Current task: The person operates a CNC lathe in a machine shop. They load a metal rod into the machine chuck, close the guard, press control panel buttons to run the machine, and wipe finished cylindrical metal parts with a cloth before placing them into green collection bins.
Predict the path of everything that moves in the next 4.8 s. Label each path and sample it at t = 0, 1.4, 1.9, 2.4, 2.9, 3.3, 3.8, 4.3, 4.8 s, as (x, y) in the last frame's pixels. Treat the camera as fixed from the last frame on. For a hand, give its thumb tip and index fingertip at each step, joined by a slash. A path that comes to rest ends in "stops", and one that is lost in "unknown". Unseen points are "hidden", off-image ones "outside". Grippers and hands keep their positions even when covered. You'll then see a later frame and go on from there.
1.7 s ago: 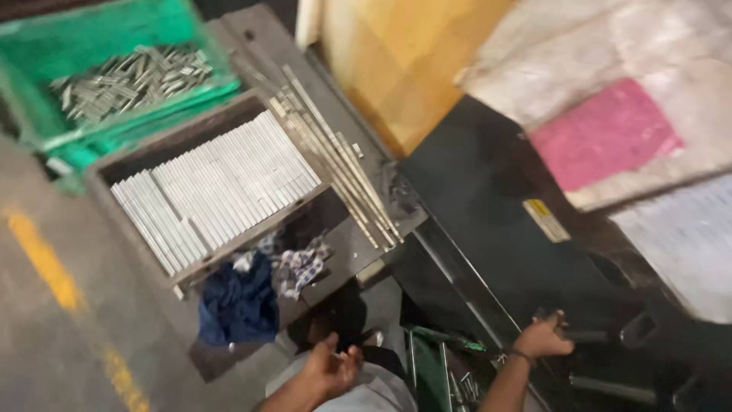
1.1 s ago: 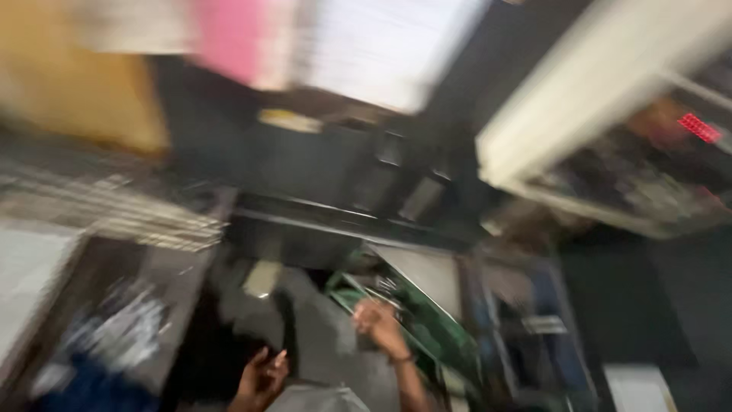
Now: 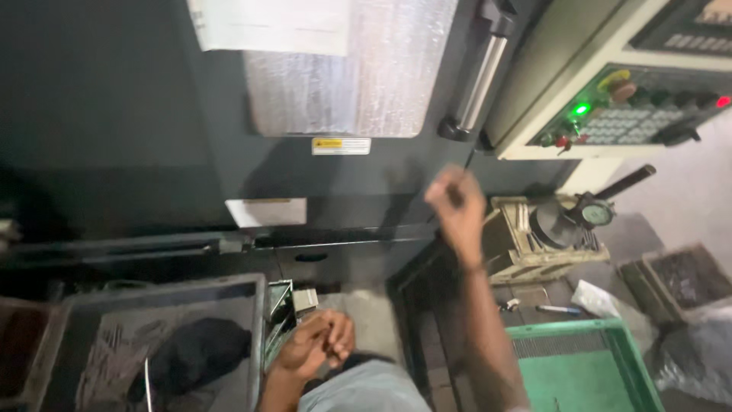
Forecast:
dark sliding lathe door with window and steel handle: (337, 103) (185, 98) (111, 131) (124, 153) stops
small hollow steel cylinder: hidden hidden hidden (296, 172) outside outside (174, 405) (177, 62) (119, 110)
thin metal pin: hidden hidden (344, 66) (308, 129) (163, 378) hidden hidden hidden hidden
thin metal pin: hidden hidden hidden hidden hidden hidden (154, 296) (342, 92) (338, 71)
left hand: (324, 312)/(331, 342) (215, 65)/(213, 87) (146, 75)/(129, 84) (294, 153)/(281, 148) outside outside (182, 385)/(163, 396) (196, 65)/(186, 59) (137, 117)/(132, 108)
right hand: (429, 196)/(438, 187) (356, 70)/(354, 67) (349, 64)/(346, 65) (318, 121)/(314, 127) (158, 380)/(157, 382) outside (151, 286)/(138, 280) (342, 96)/(352, 79) (343, 76)/(340, 69)

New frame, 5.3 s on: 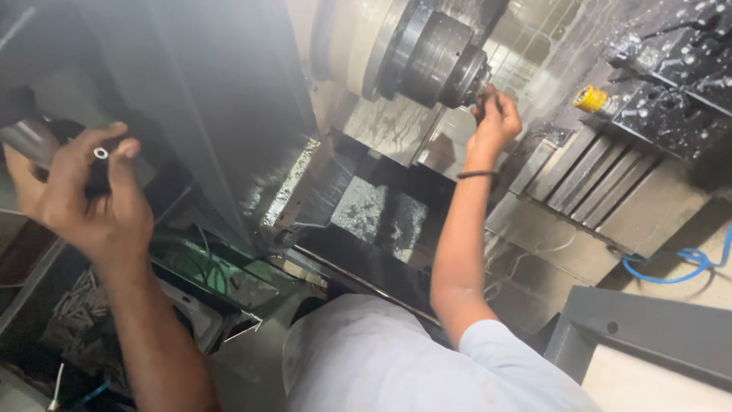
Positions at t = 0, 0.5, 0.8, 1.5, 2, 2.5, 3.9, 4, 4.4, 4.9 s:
dark sliding lathe door with window and steel handle: (149, 92) (135, 105) (140, 143) (256, 349) outside (267, 403) hidden hidden hidden hidden
small hollow steel cylinder: (101, 153) (93, 182) (187, 195) (503, 389) outside hidden outside outside outside outside
left hand: (124, 144)/(121, 143) (153, 170)/(140, 162) (225, 191)/(220, 184) (509, 410)/(517, 404) outside outside/(338, 392) outside outside outside outside
right hand: (491, 87)/(492, 86) (500, 103)/(491, 87) (497, 95)/(498, 84) outside/(555, 405) outside outside outside outside outside outside

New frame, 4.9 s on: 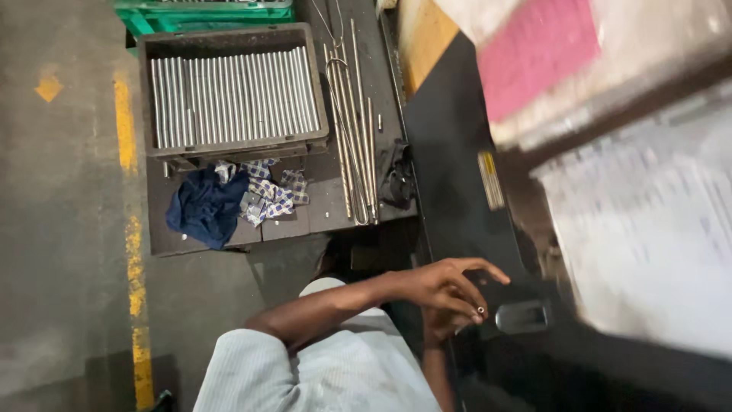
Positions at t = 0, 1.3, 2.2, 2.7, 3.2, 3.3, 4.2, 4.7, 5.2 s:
black sliding lathe door with paper sheets: (583, 229) (507, 77) (525, 62) stops
small hollow steel cylinder: (480, 310) (543, 344) hidden hidden hidden hidden hidden outside outside
small hollow steel cylinder: hidden hidden (729, 239) (599, 253) (483, 266) (464, 278) outside (390, 366) (262, 321)
left hand: (474, 319)/(485, 312) (444, 173)/(437, 162) (450, 161)/(460, 156) (447, 167)/(448, 163) (453, 269)/(471, 255) (448, 279)/(466, 266) outside/(446, 408) (377, 371)/(390, 372) (282, 321)/(278, 312)
right hand: (447, 279)/(451, 284) (572, 348)/(575, 345) outside/(728, 245) (632, 278)/(631, 285) (493, 279)/(496, 278) (473, 283)/(475, 279) outside outside outside

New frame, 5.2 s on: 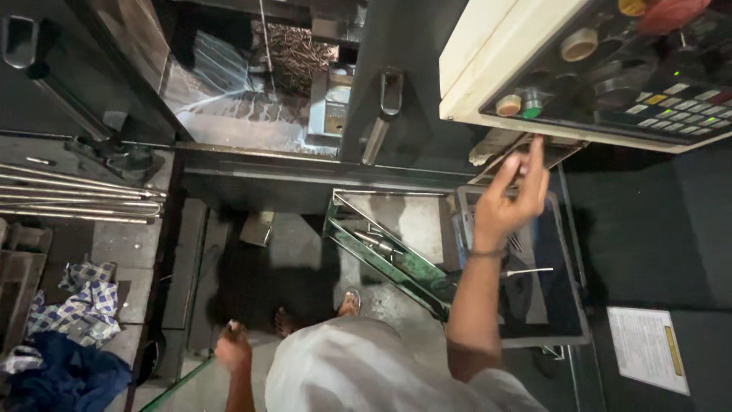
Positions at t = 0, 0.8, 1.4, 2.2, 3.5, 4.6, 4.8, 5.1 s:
black sliding lathe door with paper sheets: (46, 69) (46, 69) outside outside outside stops
plain black sliding lathe door with handle: (400, 86) (396, 77) (400, 87) (383, 82) stops
small hollow steel cylinder: (233, 326) (197, 321) (97, 115) hidden hidden hidden hidden hidden
left hand: (238, 305)/(232, 309) (189, 311)/(191, 305) (109, 125)/(86, 97) (88, 94)/(83, 71) (98, 95)/(88, 75) (94, 94)/(80, 71) (93, 91)/(80, 72) (99, 91)/(86, 72)
right hand: (508, 151)/(536, 130) (368, 122)/(383, 111) (376, 121)/(376, 126) (227, 114)/(222, 121) outside outside stops

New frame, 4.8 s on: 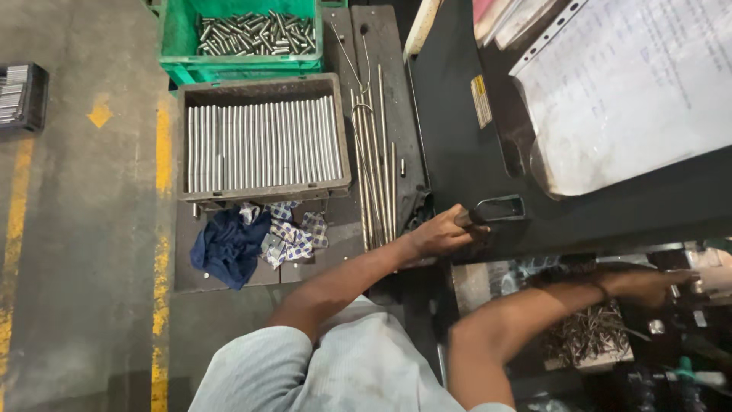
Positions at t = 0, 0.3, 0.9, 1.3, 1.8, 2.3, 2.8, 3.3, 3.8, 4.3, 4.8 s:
black sliding lathe door with paper sheets: (566, 137) (566, 137) (566, 137) (566, 137) (566, 137) (566, 137) (569, 253) (571, 338) (572, 307) stops
small hollow steel cylinder: hidden hidden hidden hidden hidden (486, 241) (479, 362) outside outside outside outside
left hand: (472, 241)/(487, 232) (474, 241)/(488, 229) (472, 241)/(485, 231) (468, 240)/(477, 236) (463, 237)/(467, 231) (471, 249)/(480, 244) (474, 359)/(492, 362) outside outside outside outside
right hand: (696, 289)/(671, 281) (699, 289)/(670, 282) (695, 284)/(662, 277) (691, 280)/(652, 274) (693, 273)/(657, 274) (709, 268)/(687, 268) (498, 404)/(488, 395) outside outside outside outside

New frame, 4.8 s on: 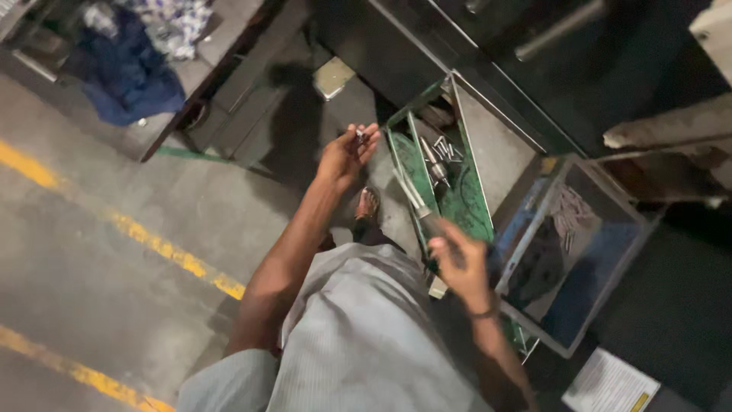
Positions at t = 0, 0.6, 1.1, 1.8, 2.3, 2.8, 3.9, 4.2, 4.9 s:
small hollow steel cylinder: (360, 135) (369, 162) (329, 180) (362, 172) (339, 180) hidden (159, 66) (131, 62) (108, 25)
air blow gun with long thin nozzle: (429, 220) (410, 216) (408, 215) (417, 201) (412, 200) hidden hidden hidden hidden
small grey metal gauge block: hidden hidden hidden hidden hidden hidden hidden (151, 5) outside
left hand: (354, 119)/(367, 122) (362, 147)/(373, 148) (333, 180)/(339, 172) (354, 181)/(367, 162) (334, 189)/(342, 172) (306, 177)/(304, 164) (169, 79)/(150, 61) (142, 68)/(130, 59) (106, 32)/(109, 28)
right hand: (441, 238)/(444, 220) (419, 231)/(413, 216) (420, 214)/(412, 213) (432, 192)/(422, 199) (431, 192)/(413, 201) (507, 181)/(518, 180) (146, 22)/(136, 3) (155, 32)/(141, 15) outside

